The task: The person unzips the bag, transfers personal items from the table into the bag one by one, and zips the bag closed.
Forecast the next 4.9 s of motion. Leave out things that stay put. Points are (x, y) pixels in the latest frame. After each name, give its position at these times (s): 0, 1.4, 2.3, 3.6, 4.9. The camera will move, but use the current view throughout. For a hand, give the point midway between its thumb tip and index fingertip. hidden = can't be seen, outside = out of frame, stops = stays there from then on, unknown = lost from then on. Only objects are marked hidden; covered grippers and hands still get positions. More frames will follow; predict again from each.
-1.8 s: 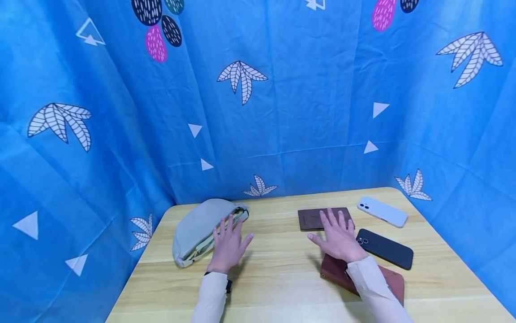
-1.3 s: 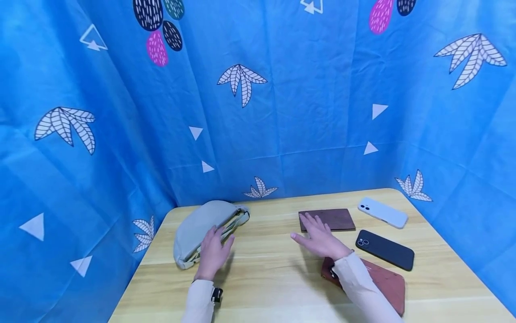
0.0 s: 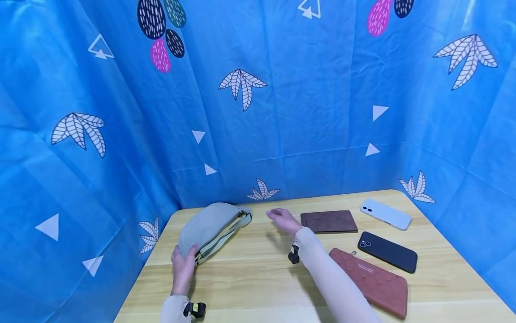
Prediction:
gray-green waist bag: (210, 230) (211, 232) (213, 235) (219, 238) (230, 238)
left hand: (180, 246) (179, 257) (179, 260) (183, 264) (192, 261)
right hand: (265, 213) (257, 215) (256, 218) (266, 218) (277, 221)

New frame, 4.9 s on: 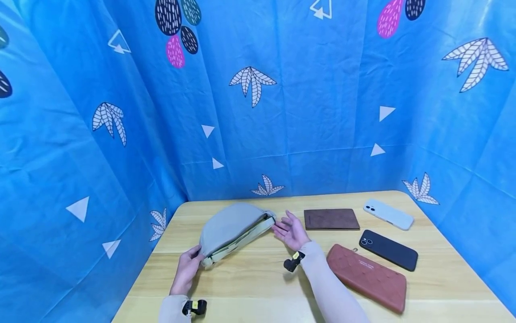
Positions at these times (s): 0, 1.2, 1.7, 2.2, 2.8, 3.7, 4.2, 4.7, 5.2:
gray-green waist bag: (235, 231) (251, 231) (251, 231) (251, 231) (250, 230) stops
left hand: (197, 251) (212, 249) (210, 243) (240, 220) (272, 228) (277, 229) stops
right hand: (281, 216) (297, 224) (298, 223) (293, 217) (290, 219) (287, 222) stops

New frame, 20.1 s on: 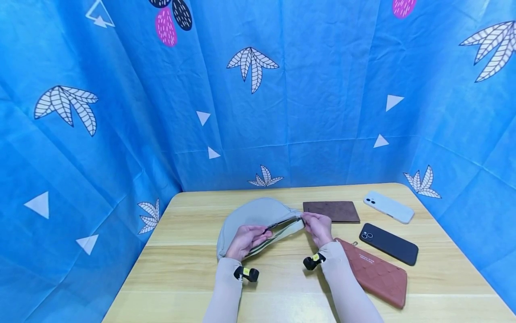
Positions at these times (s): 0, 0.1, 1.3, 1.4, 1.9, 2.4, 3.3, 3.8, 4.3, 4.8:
left hand: (263, 230) (263, 230) (262, 232) (262, 231) (259, 233) (259, 234) (256, 235) stops

